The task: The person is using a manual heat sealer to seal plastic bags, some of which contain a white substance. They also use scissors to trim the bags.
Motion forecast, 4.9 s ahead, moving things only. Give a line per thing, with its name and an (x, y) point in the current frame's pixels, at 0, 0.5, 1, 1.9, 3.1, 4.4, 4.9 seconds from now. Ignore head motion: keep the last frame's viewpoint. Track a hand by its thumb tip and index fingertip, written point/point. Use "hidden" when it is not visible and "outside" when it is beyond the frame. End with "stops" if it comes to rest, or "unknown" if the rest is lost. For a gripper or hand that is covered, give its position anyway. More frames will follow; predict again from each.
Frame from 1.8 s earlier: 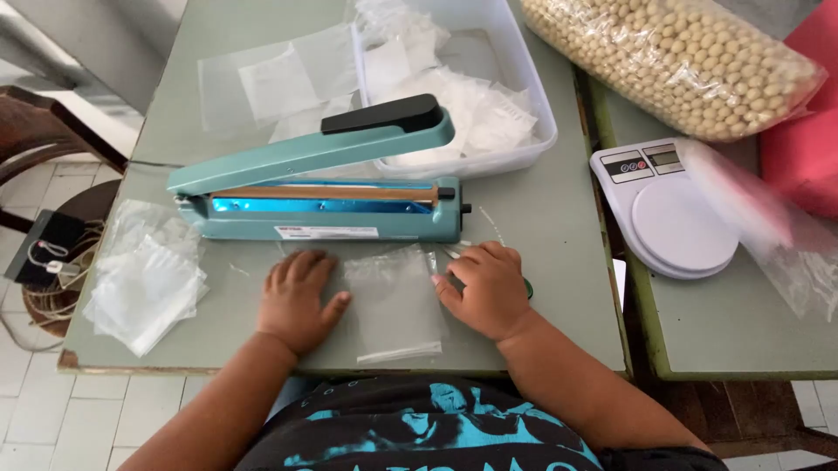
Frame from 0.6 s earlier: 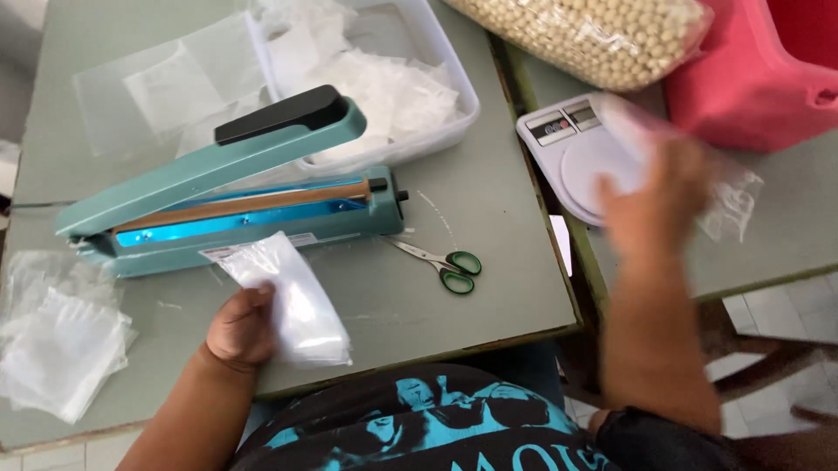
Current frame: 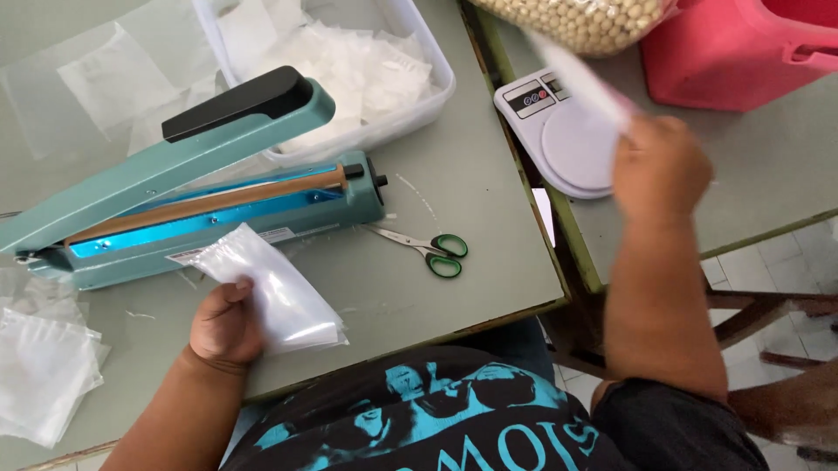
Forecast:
small stack of clear plastic pouches: (275, 290) (216, 357) (97, 463) (298, 297) (371, 199) (320, 288) (323, 287)
long clear bag packed with pouches: (585, 84) (337, 220) (198, 324) (212, 374) (217, 349) (238, 344) (264, 331)
left hand: (245, 286)/(264, 261) (209, 336)/(220, 317) (57, 433)/(115, 397) (271, 321)/(278, 311) (193, 285)/(203, 281) (170, 356)/(145, 303) (227, 433)/(173, 342)
right hand: (635, 136)/(630, 115) (366, 276)/(384, 284) (285, 376)/(293, 370) (291, 328)/(282, 299) (397, 183)/(402, 201) (338, 261)/(331, 260) (342, 260)/(342, 261)

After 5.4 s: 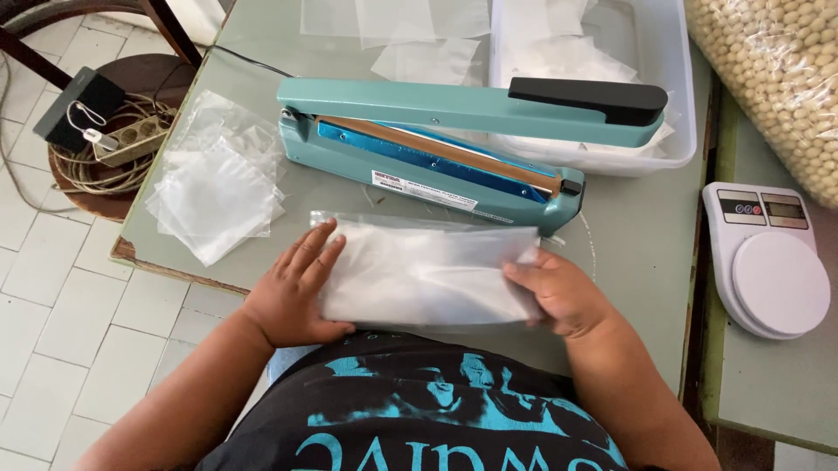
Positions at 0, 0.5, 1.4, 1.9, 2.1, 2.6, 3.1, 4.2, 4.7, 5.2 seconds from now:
small stack of clear plastic pouches: (461, 275) (421, 281) (420, 265) hidden hidden hidden hidden hidden hidden hidden
long clear bag packed with pouches: (412, 273) (424, 284) (436, 262) stops
single empty clear plastic bag: hidden hidden hidden (566, 94) (568, 83) (569, 82) (606, 82) (806, 93) (585, 230) (540, 214)
left hand: (360, 330)/(346, 237) (374, 334)/(372, 244) (358, 318)/(358, 250) (349, 291)/(356, 240) (347, 292)/(356, 245) (346, 293)/(356, 246) (347, 293)/(357, 246) (338, 283)/(346, 227) (498, 264)/(525, 236) (468, 222)/(473, 227)
right hand: (504, 268)/(500, 268) (468, 292)/(467, 282) (649, 154)/(638, 164) (611, 19)/(622, 46) (578, 26)/(574, 42) (577, 27)/(583, 35) (612, 15)/(621, 12) outside (731, 231)/(719, 223) (685, 283)/(611, 261)

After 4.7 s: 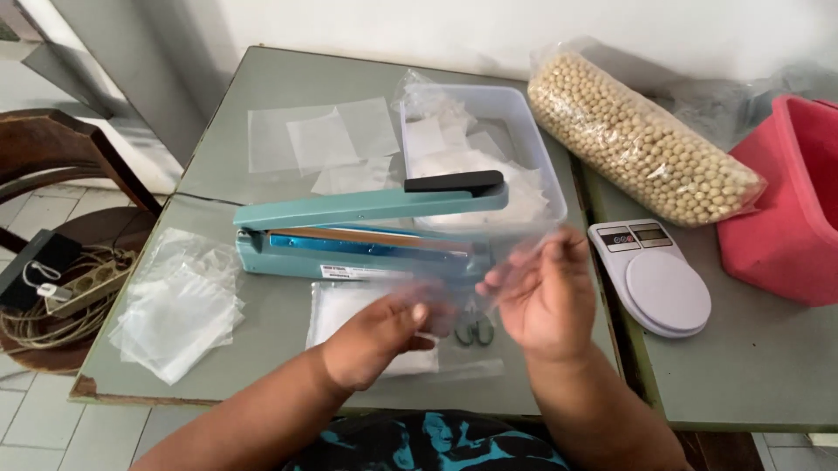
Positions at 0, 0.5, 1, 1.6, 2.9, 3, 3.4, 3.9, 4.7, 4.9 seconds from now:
green-handled scissors: (474, 324) (474, 324) (474, 324) (474, 324) (474, 324) (474, 324) (474, 324) (477, 318) (480, 327) (504, 317)
single empty clear plastic bag: (482, 272) (454, 270) (461, 363) (452, 333) (385, 255) (361, 256) (348, 202) (353, 215) (353, 158) (347, 147)
left hand: (421, 308)/(447, 289) (395, 283)/(400, 287) (419, 314)/(430, 309) (411, 302)/(416, 293) (430, 282)/(441, 276) (408, 271)/(423, 268) (416, 229)/(422, 219) (433, 192)/(431, 167) (417, 177)/(408, 157) (419, 181)/(403, 156)
right hand: (555, 248)/(542, 244) (566, 297)/(517, 295) (480, 337)/(473, 276) (490, 305)/(487, 301) (492, 283)/(461, 289) (470, 294)/(465, 288) (493, 304)/(500, 296) (459, 326)/(473, 295) (464, 325)/(482, 306) (496, 328)/(505, 319)

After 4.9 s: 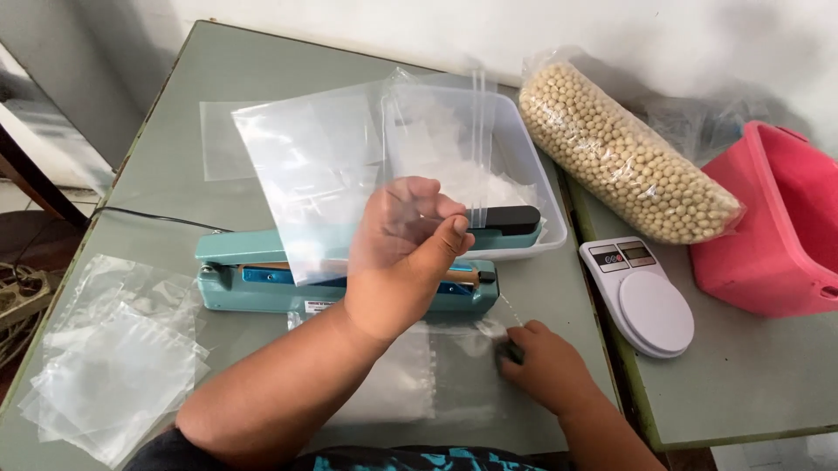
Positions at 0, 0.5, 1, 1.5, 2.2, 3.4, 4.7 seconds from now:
green-handled scissors: (505, 345) (548, 361) (551, 370) (491, 272) (510, 259) (520, 256) (520, 254)
single empty clear plastic bag: (360, 177) (340, 181) (387, 178) (366, 187) (380, 200) (393, 195) (375, 221)
left hand: (457, 225)/(435, 192) (454, 218)/(450, 220) (457, 232)/(447, 237) (468, 243)/(453, 244) (480, 245)/(468, 247) (483, 248)/(468, 252) (498, 241)/(476, 294)
right hand: (501, 361)/(508, 348) (562, 385)/(548, 339) (563, 422)/(515, 332) (507, 358)/(466, 299) (501, 350)/(465, 289) (512, 353)/(466, 273) (496, 359)/(500, 276)

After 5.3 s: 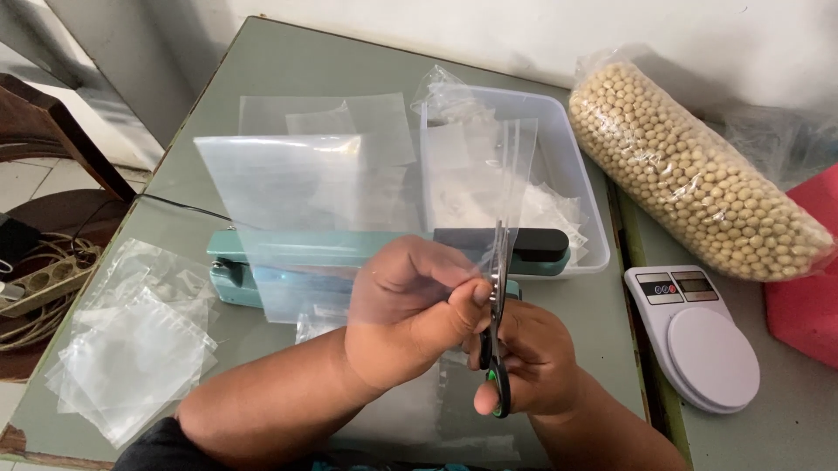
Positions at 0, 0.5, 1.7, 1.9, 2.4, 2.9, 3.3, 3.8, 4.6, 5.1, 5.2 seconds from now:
single empty clear plastic bag: (360, 216) (365, 228) (400, 300) (385, 280) (392, 309) (400, 314) (399, 319) (404, 324) (408, 332) stops
left hand: (476, 296)/(466, 288) (484, 301)/(472, 295) (368, 281)/(388, 209) (325, 248)/(369, 240) (427, 283)/(414, 271) (437, 280)/(431, 250) (438, 280)/(444, 235) (439, 286)/(456, 232) (452, 299)/(468, 231) (459, 299)/(472, 234) (459, 301)/(473, 235)
right hand: (482, 405)/(464, 343) (484, 403)/(486, 357) (513, 395)/(499, 330) (506, 388)/(496, 326) (509, 390)/(497, 335) (513, 395)/(500, 336) (511, 392)/(500, 336) (512, 391)/(502, 340) (507, 392)/(499, 337) stops

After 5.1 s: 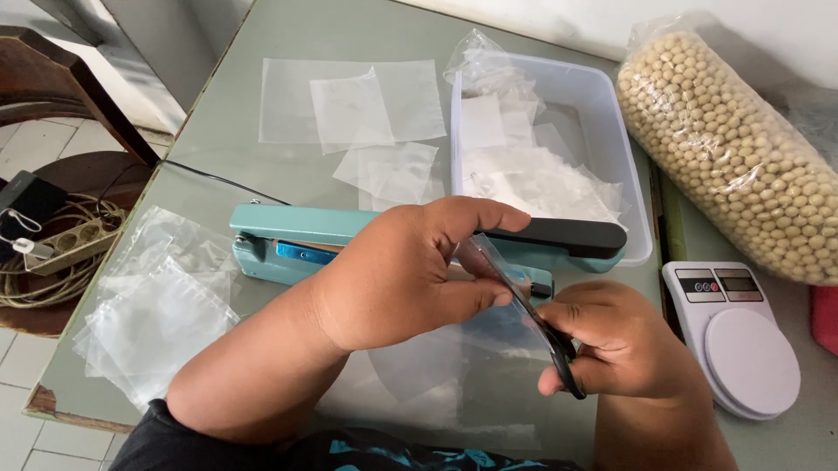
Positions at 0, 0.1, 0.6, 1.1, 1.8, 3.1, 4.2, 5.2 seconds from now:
green-handled scissors: (537, 322) (536, 322) (537, 325) (536, 324) (562, 343) (574, 388) (563, 390) (563, 390)
single empty clear plastic bag: (445, 334) (445, 334) (448, 338) (451, 342) (458, 345) (380, 322) (497, 400) (544, 400)
left hand: (502, 298)/(519, 225) (501, 299)/(520, 226) (504, 307)/(531, 230) (507, 310)/(530, 201) (506, 303)/(520, 199) (327, 299)/(336, 299) (449, 394)/(442, 394) (437, 389)/(444, 370)
right hand: (536, 392)/(531, 332) (543, 393)/(532, 335) (537, 395)/(531, 338) (532, 387)/(521, 331) (548, 382)/(534, 318) (597, 411)/(587, 395) (561, 400)/(555, 387) (618, 415)/(605, 400)

